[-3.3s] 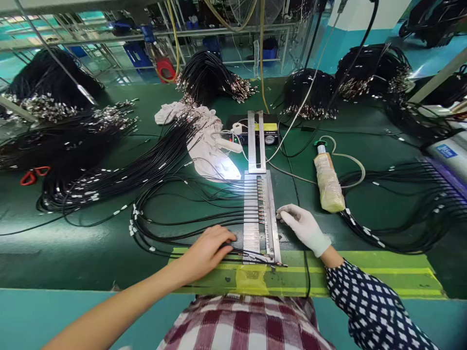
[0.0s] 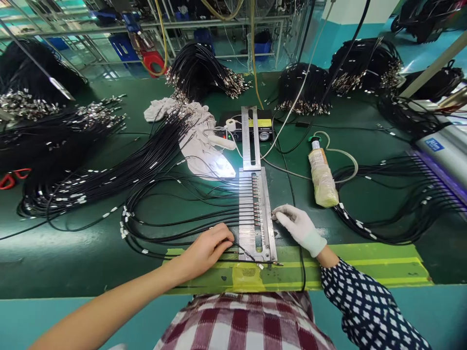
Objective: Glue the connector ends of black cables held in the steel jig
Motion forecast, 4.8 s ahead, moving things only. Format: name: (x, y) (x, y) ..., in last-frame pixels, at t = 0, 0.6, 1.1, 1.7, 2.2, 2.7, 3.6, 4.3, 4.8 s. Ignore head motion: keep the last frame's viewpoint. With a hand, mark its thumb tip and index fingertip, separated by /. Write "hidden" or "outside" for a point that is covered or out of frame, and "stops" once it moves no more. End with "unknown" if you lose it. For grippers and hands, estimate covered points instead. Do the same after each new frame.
black cable with metal connector: (232, 243) (232, 238) (230, 238) (230, 237) (231, 224) (232, 228) (229, 232) (232, 233) (233, 233)
left hand: (230, 239)/(233, 245) (248, 243)/(250, 245) (242, 242)/(241, 244) (227, 245)/(235, 240) (232, 228)/(239, 225) (231, 235)/(242, 230) (227, 247)/(233, 240) (242, 232)/(241, 239) (241, 235)/(244, 239)

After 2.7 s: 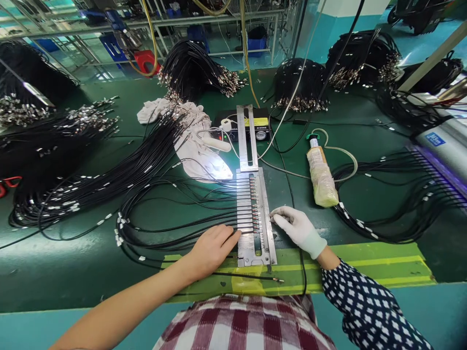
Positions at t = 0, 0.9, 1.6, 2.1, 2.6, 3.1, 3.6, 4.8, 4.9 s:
black cable with metal connector: (236, 275) (236, 275) (236, 275) (236, 275) (236, 275) (244, 295) (229, 254) (229, 248) (229, 249)
left hand: (229, 240)/(240, 234) (225, 252)/(231, 245) (240, 236)/(240, 243) (240, 240)/(243, 243) (235, 241)/(248, 238) (244, 285)/(245, 284) (232, 248)/(238, 244) (239, 248)/(245, 243) (239, 249)/(245, 244)

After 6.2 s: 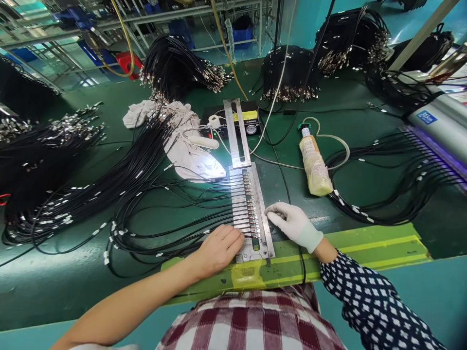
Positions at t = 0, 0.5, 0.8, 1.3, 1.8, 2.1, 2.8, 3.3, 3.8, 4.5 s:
black cable with metal connector: (221, 241) (219, 243) (217, 243) (224, 244) (218, 245) (221, 244) (223, 242) (223, 240) (219, 243) (216, 249)
left hand: (239, 242)/(244, 239) (228, 248)/(241, 240) (241, 245)/(254, 236) (248, 246)/(254, 237) (246, 242)/(252, 239) (247, 238)/(255, 234) (253, 236)/(254, 239) (248, 235)/(252, 237) (229, 243)/(233, 243) (225, 250)/(231, 252)
right hand: (270, 214)/(267, 215) (270, 214)/(266, 215) (269, 213)/(267, 215) (268, 215)/(268, 212) (269, 214)/(267, 215) (269, 214)/(266, 216) (269, 214)/(266, 216) (270, 215)/(266, 216) (269, 215)/(265, 216) (262, 234)/(264, 246)

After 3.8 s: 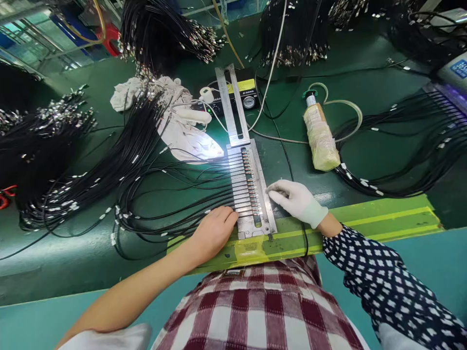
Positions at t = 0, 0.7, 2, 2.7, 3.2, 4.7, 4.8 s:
black cable with metal connector: (220, 222) (216, 226) (225, 229) (225, 230) (223, 229) (204, 240) (196, 241)
left hand: (231, 221)/(235, 221) (226, 227)/(231, 229) (256, 216)/(256, 234) (256, 225)/(252, 235) (251, 220)/(251, 236) (127, 247)/(120, 255) (91, 246)/(90, 253)
right hand: (270, 192)/(267, 193) (262, 210)/(266, 222) (259, 217)/(262, 224) (257, 219)/(259, 226) (256, 219)/(259, 228) unknown

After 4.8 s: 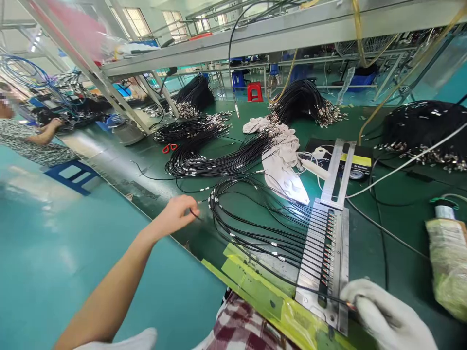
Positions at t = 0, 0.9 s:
left hand: (199, 211)/(194, 215) (236, 228)/(250, 219)

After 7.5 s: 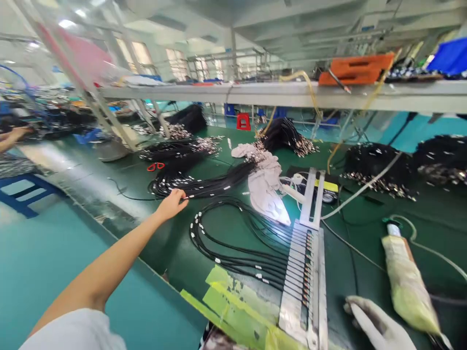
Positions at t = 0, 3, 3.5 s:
bunch of black cables: (182, 198) (185, 228) (182, 220)
left hand: (186, 201)/(186, 198) (216, 195)/(215, 192) (210, 184)/(203, 189)

